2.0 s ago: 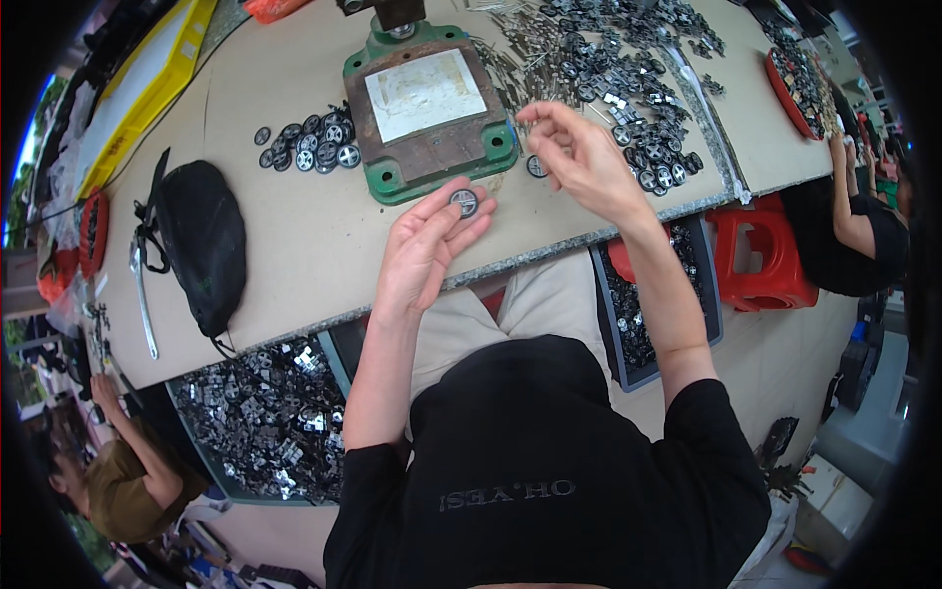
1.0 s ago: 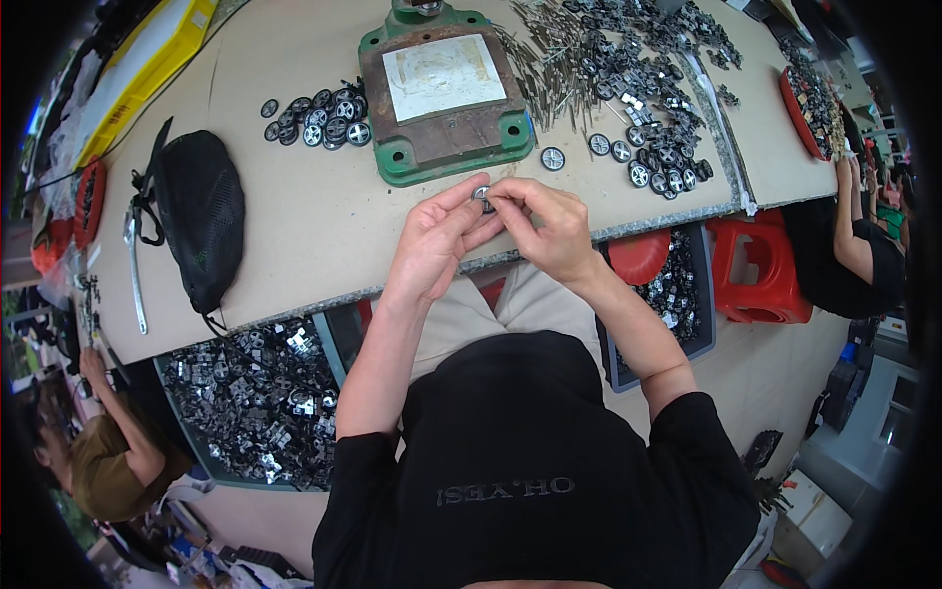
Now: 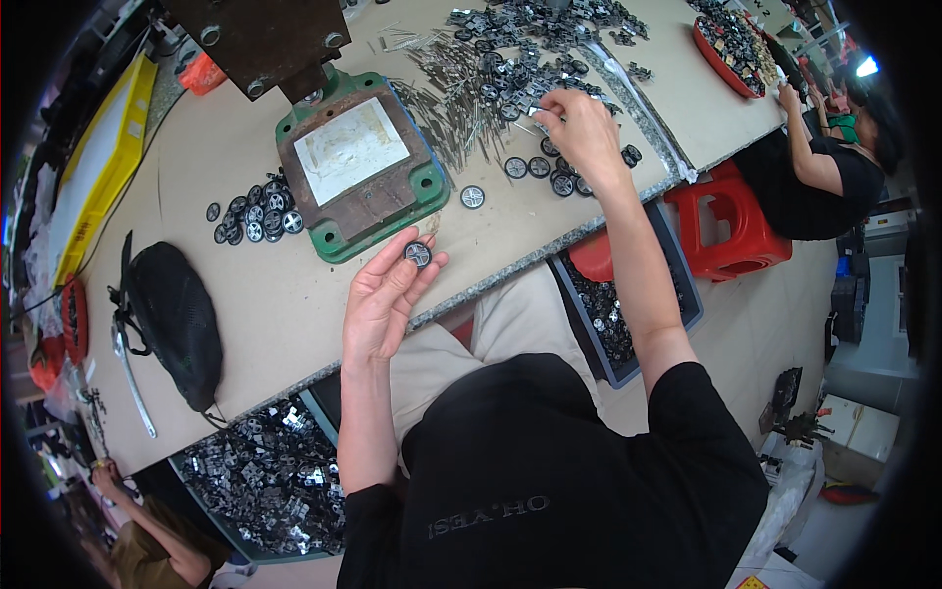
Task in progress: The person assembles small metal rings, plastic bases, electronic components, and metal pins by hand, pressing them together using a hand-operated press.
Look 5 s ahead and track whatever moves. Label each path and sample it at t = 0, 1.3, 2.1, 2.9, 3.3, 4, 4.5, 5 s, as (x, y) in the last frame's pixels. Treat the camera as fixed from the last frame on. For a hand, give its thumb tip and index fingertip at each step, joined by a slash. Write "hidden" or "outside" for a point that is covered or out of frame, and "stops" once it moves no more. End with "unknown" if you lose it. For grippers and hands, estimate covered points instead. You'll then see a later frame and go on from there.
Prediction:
small black and silver wheel: (418, 255) (404, 269) (395, 285) (417, 279) (416, 280) (421, 278) (434, 278) (428, 275)
thin metal pin: (428, 241) (419, 249) (407, 268) (438, 262) (438, 263) (442, 261) (455, 262) (446, 267)
small gray gearbox block: (539, 113) (457, 237) (443, 254) (458, 229) (460, 230) (464, 227) (478, 231) (466, 242)
left hand: (408, 259)/(413, 229) (395, 274)/(399, 244) (384, 293)/(386, 262) (418, 288)/(413, 258) (420, 289)/(413, 260) (424, 286)/(416, 258) (430, 284)/(428, 257) (432, 282)/(423, 255)
right hand: (537, 113)/(547, 105) (489, 214)/(457, 213) (466, 256)/(444, 236) (467, 244)/(452, 224) (467, 245)/(454, 226) (468, 242)/(459, 228) (476, 245)/(465, 231) (471, 255)/(460, 241)

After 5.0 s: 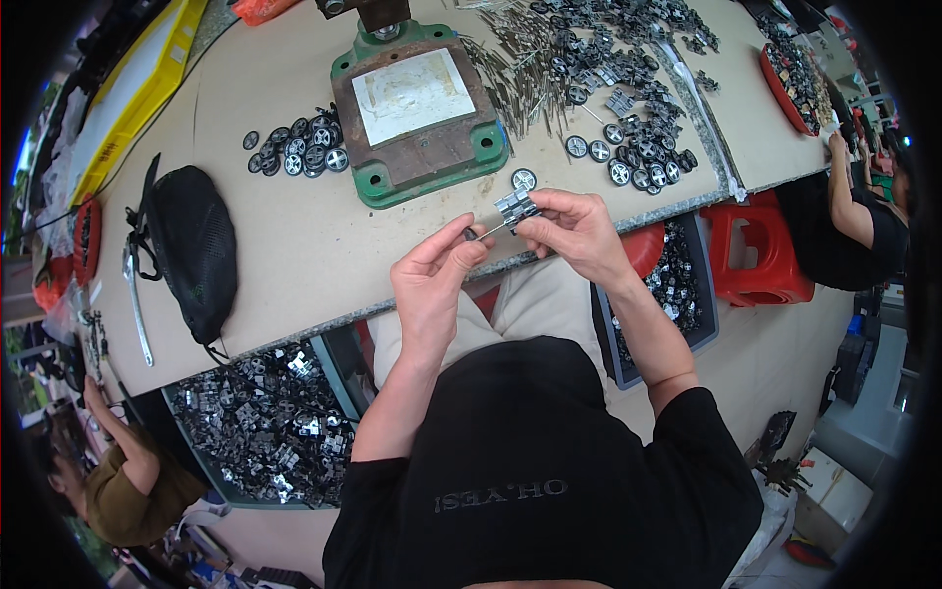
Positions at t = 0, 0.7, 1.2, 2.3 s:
thin metal pin: (492, 231) hidden hidden (501, 214)
small gray gearbox block: (517, 209) (476, 221) (473, 217) (484, 223)
small black and silver wheel: (523, 180) (523, 179) (497, 193) (509, 204)
left hand: (474, 244)/(468, 215) (449, 234)/(456, 206) (456, 235)/(458, 209) (463, 239)/(466, 218)
right hand: (519, 223)/(509, 207) (536, 187)/(533, 169) (510, 198)/(510, 190) (511, 220)/(502, 196)

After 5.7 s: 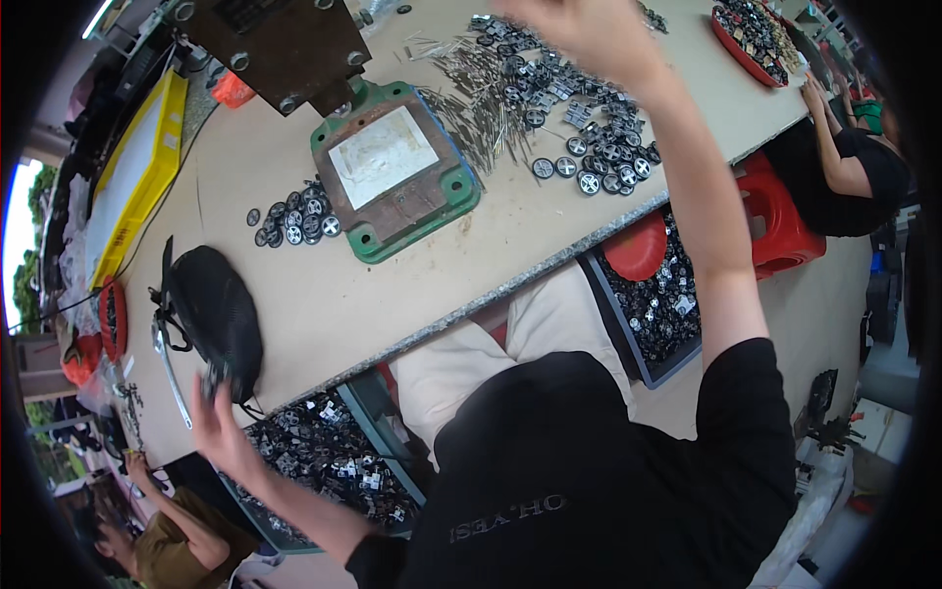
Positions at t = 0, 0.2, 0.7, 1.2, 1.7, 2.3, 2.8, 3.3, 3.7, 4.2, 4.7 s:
small black and silver wheel: hidden hidden hidden (287, 237) (437, 263) (448, 260) (443, 254) (442, 258) (448, 252) (452, 258) (458, 265)
thin metal pin: hidden hidden hidden (496, 153) (438, 251) (452, 255) (456, 237) (457, 238) (465, 234) (470, 238) (474, 247)
small gray gearbox block: hidden hidden hidden hidden hidden hidden hidden (540, 94) (499, 192) (492, 208) (490, 219)
small black and silver wheel: (543, 168) (536, 169) (536, 161) (536, 152) (536, 143) stops
left hand: (221, 386)/(200, 366) (247, 483)/(229, 479) (302, 277)/(288, 266) (296, 241)/(287, 227) (422, 265)/(429, 240) (436, 269)/(440, 241) (431, 261)/(434, 231) (432, 263)/(436, 235) (441, 260)/(442, 231) (445, 263)/(446, 236) (454, 268)/(450, 242)
right hand: outside (541, 161)/(544, 156) (544, 161)/(548, 161) (512, 159)/(505, 151) (452, 243)/(447, 238) (464, 253)/(461, 247) (502, 164)/(496, 162) (534, 104)/(552, 85) (502, 210)/(493, 183) (495, 223)/(487, 199) (493, 237)/(482, 217)

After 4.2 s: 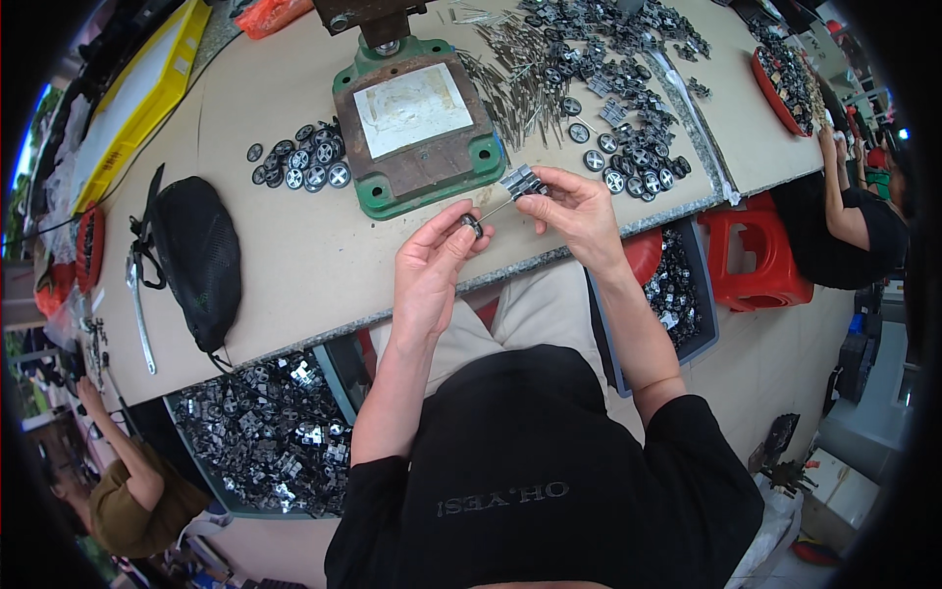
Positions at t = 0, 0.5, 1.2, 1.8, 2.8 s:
small gray gearbox block: (523, 184) (519, 194) (497, 217) (487, 217) (488, 218)
small black and silver wheel: (578, 133) (578, 133) (578, 133) (578, 131) (514, 194)
left hand: (465, 230)/(469, 202) (472, 236)/(471, 208) (482, 241)/(475, 212) (463, 230)/(473, 205) (472, 234)/(474, 206)
right hand: (524, 200)/(518, 174) (519, 213)/(510, 191) (502, 230)/(493, 213) (580, 140)/(581, 126) (520, 209)/(523, 194)

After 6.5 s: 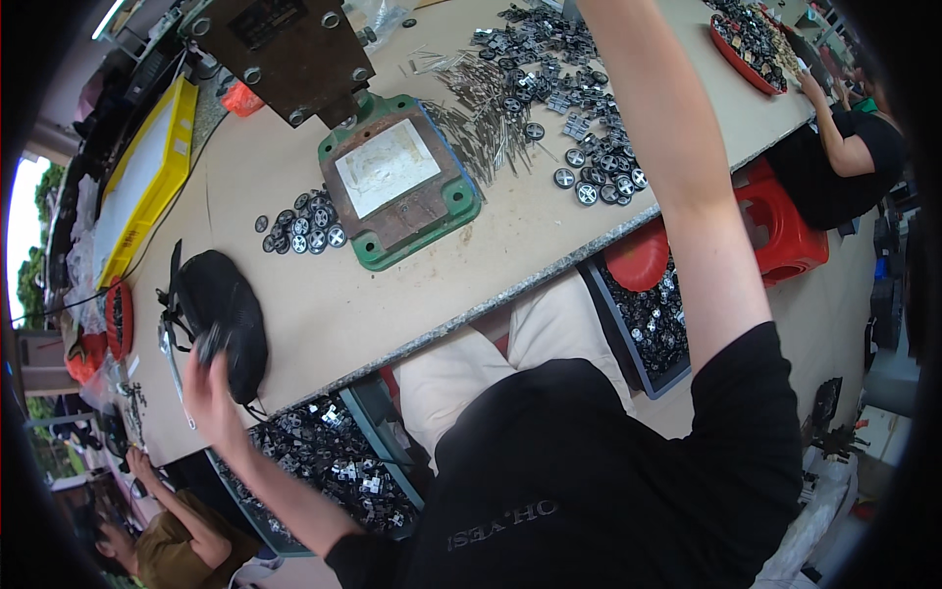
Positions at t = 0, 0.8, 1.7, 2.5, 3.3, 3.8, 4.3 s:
small black and silver wheel: hidden hidden hidden hidden (314, 252) (289, 261) (436, 271)
thin metal pin: hidden hidden hidden hidden hidden (528, 116) (453, 247)
left hand: (218, 359)/(206, 341) (255, 496)/(244, 494) (275, 511)/(268, 508) (273, 325)/(259, 309) (316, 258)/(309, 238) (301, 267)/(291, 247) (423, 279)/(430, 248)
right hand: outside (566, 89)/(577, 80) (532, 100)/(521, 86) (518, 113)/(509, 97) (552, 156)/(550, 144) (539, 135)/(537, 131) (466, 236)/(459, 230)

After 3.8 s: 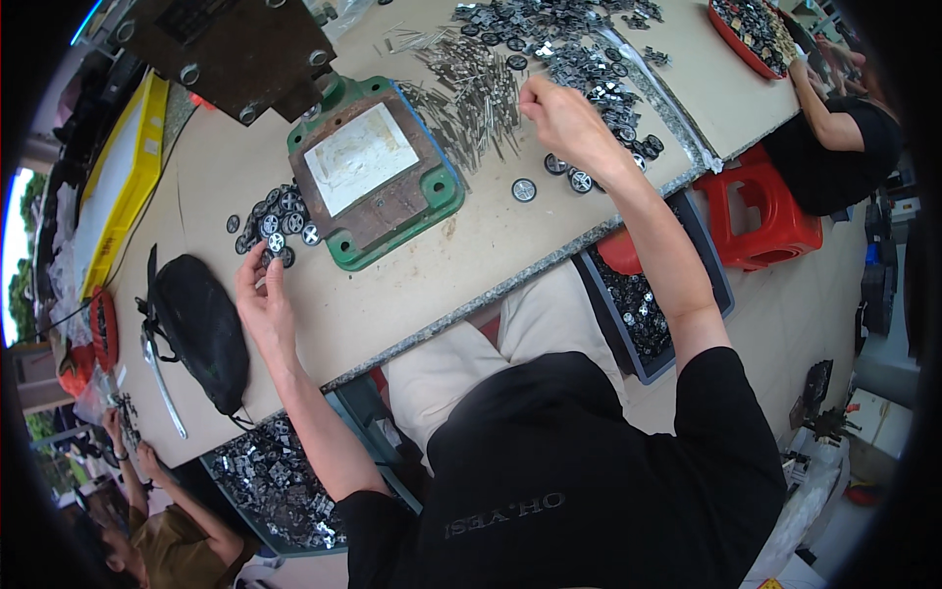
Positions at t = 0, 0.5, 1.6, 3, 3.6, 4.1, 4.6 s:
small black and silver wheel: (265, 258) (421, 267) (434, 265) (446, 259) hidden hidden (448, 260)
thin metal pin: (521, 94) (440, 243) (445, 251) (466, 237) hidden hidden (469, 240)
small gray gearbox block: hidden (553, 111) (553, 111) (478, 209) (477, 219) (482, 211) (484, 212)
left hand: (278, 263)/(267, 243) (407, 277)/(415, 241) (423, 270)/(433, 242) (437, 263)/(444, 237) unknown
right hand: (533, 115)/(531, 110) (454, 230)/(446, 223) (531, 183)/(521, 168) (491, 216)/(480, 191) (488, 228)/(480, 201) (494, 220)/(484, 191) (494, 222)/(485, 194)

